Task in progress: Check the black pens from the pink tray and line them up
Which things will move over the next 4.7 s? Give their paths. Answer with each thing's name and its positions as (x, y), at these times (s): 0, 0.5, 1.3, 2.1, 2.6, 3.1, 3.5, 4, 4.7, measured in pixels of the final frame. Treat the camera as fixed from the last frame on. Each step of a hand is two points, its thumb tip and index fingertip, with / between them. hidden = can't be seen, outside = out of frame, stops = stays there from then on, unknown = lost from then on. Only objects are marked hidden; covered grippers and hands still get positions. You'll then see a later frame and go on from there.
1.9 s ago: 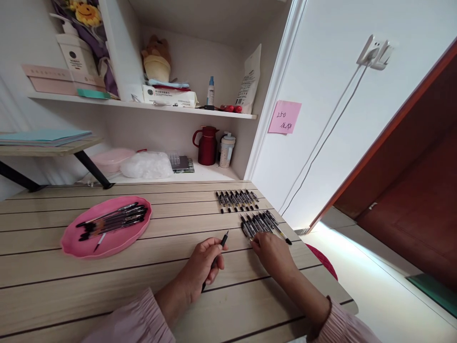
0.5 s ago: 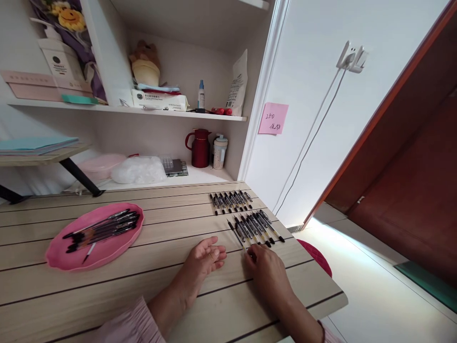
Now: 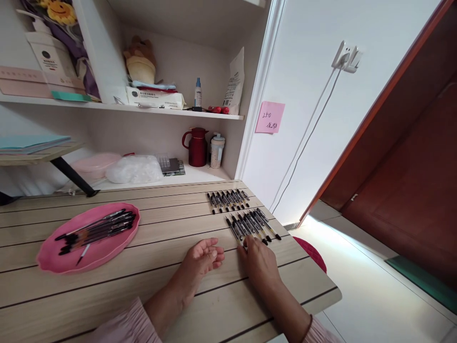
black gel pen: hidden hidden hidden hidden hidden hidden (199, 257) (210, 256) (201, 262)
clear and black pen cap: hidden hidden hidden hidden hidden hidden (213, 235) (225, 234) (226, 227)
right hand: (243, 246)/(244, 248) (257, 237)/(259, 247) (244, 247)/(246, 251) (255, 260)/(256, 268) (247, 272)/(249, 281) (249, 275)/(249, 282) (221, 243)/(222, 256) (221, 228)/(223, 241) (228, 233)/(227, 233)

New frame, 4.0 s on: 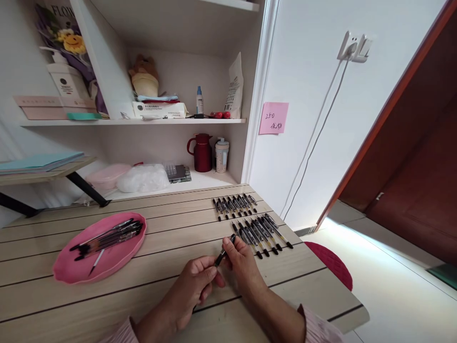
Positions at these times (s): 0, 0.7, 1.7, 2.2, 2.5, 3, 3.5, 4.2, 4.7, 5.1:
black gel pen: (214, 268) (203, 275) (204, 276) (204, 276) (204, 276) (202, 280) stops
clear and black pen cap: (228, 244) (232, 235) (235, 241) stops
left hand: (220, 267)/(226, 267) (213, 263)/(217, 256) (213, 264)/(218, 258) (215, 264)/(219, 259) (214, 265)/(220, 261) (215, 264)/(218, 266) stops
right hand: (224, 237)/(227, 251) (234, 241)/(234, 241) (248, 224)/(248, 231) (241, 247)/(244, 250) (239, 244)/(242, 249) (213, 244)/(219, 251) (212, 244)/(217, 253) (212, 242)/(214, 247) (217, 236)/(218, 237) (243, 249)/(241, 251)

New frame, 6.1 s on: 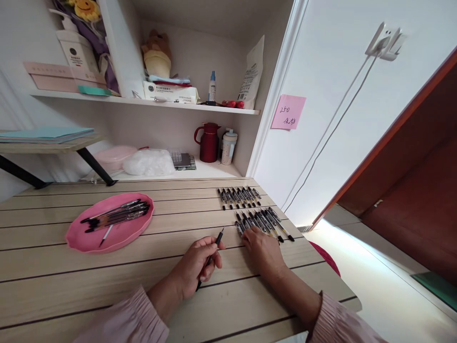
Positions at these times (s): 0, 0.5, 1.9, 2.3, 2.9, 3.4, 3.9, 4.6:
black gel pen: (211, 258) (215, 253) (235, 231) stops
black gel pen: hidden hidden hidden hidden hidden hidden (180, 233) (214, 238)
clear and black pen cap: hidden hidden hidden hidden hidden hidden (192, 207) (220, 222)
left hand: (219, 247)/(223, 249) (220, 242)/(221, 237) (236, 220)/(232, 218) (238, 220)/(233, 219) (197, 208)/(198, 206) unknown
right hand: (246, 239)/(245, 243) (260, 256)/(257, 263) (262, 282)/(257, 290) (262, 282)/(258, 289) (261, 281)/(257, 290) (256, 283)/(253, 288) (235, 247)/(232, 255) (217, 218)/(219, 232)

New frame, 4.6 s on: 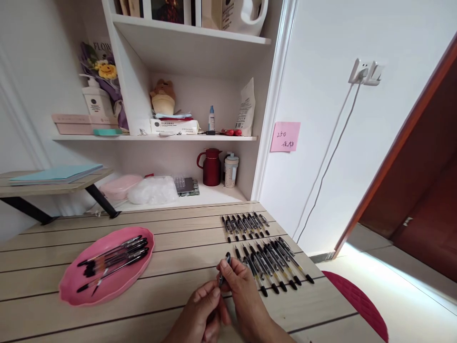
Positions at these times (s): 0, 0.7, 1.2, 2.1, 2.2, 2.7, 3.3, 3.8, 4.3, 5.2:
black gel pen: (218, 286) (214, 294) (217, 298) (205, 293) (206, 292) (205, 292) (206, 291) (201, 282) (198, 288) (198, 288)
clear and black pen cap: (225, 264) (221, 263) (227, 257) (222, 225) (221, 226) (221, 230) hidden hidden hidden hidden
left hand: (223, 286)/(226, 302) (221, 282)/(223, 299) (223, 288)/(229, 289) (212, 275)/(219, 273) (211, 274)/(219, 272) (210, 274)/(218, 271) (211, 273)/(218, 272) (203, 266)/(208, 267) (204, 267)/(208, 272) (204, 267)/(206, 271)
right hand: (221, 260)/(224, 276) (215, 271)/(213, 274) (226, 259)/(220, 261) (228, 232)/(225, 230) (225, 232)/(224, 230) (229, 223)/(228, 222) (223, 228)/(226, 226) (203, 233)/(206, 249) (195, 246)/(204, 252) (197, 244)/(202, 255)

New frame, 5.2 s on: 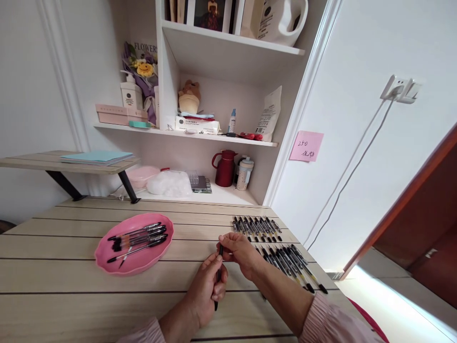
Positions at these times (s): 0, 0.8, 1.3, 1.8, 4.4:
black gel pen: (218, 274) (218, 272) (219, 274) (220, 273) (261, 270)
left hand: (225, 256)/(224, 261) (224, 257)/(227, 257) (224, 257)/(227, 257) (224, 257)/(228, 257) (193, 219)/(193, 215)
right hand: (220, 235)/(222, 245) (236, 218)/(239, 221) (243, 236)/(240, 235) (240, 234)/(238, 233) (267, 322)/(262, 326)

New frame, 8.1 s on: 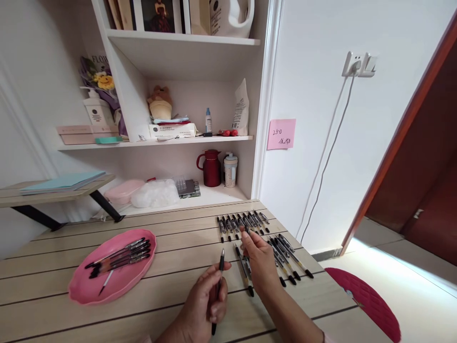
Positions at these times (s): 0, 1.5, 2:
black gel pen: (218, 290) (200, 273) (202, 278)
clear and black pen cap: (245, 232) (206, 228) (206, 228)
left hand: (221, 273)/(228, 266) (201, 254)/(206, 258) (206, 258)/(211, 263)
right hand: (243, 233)/(239, 232) (197, 234)/(203, 244) (199, 238)/(206, 247)

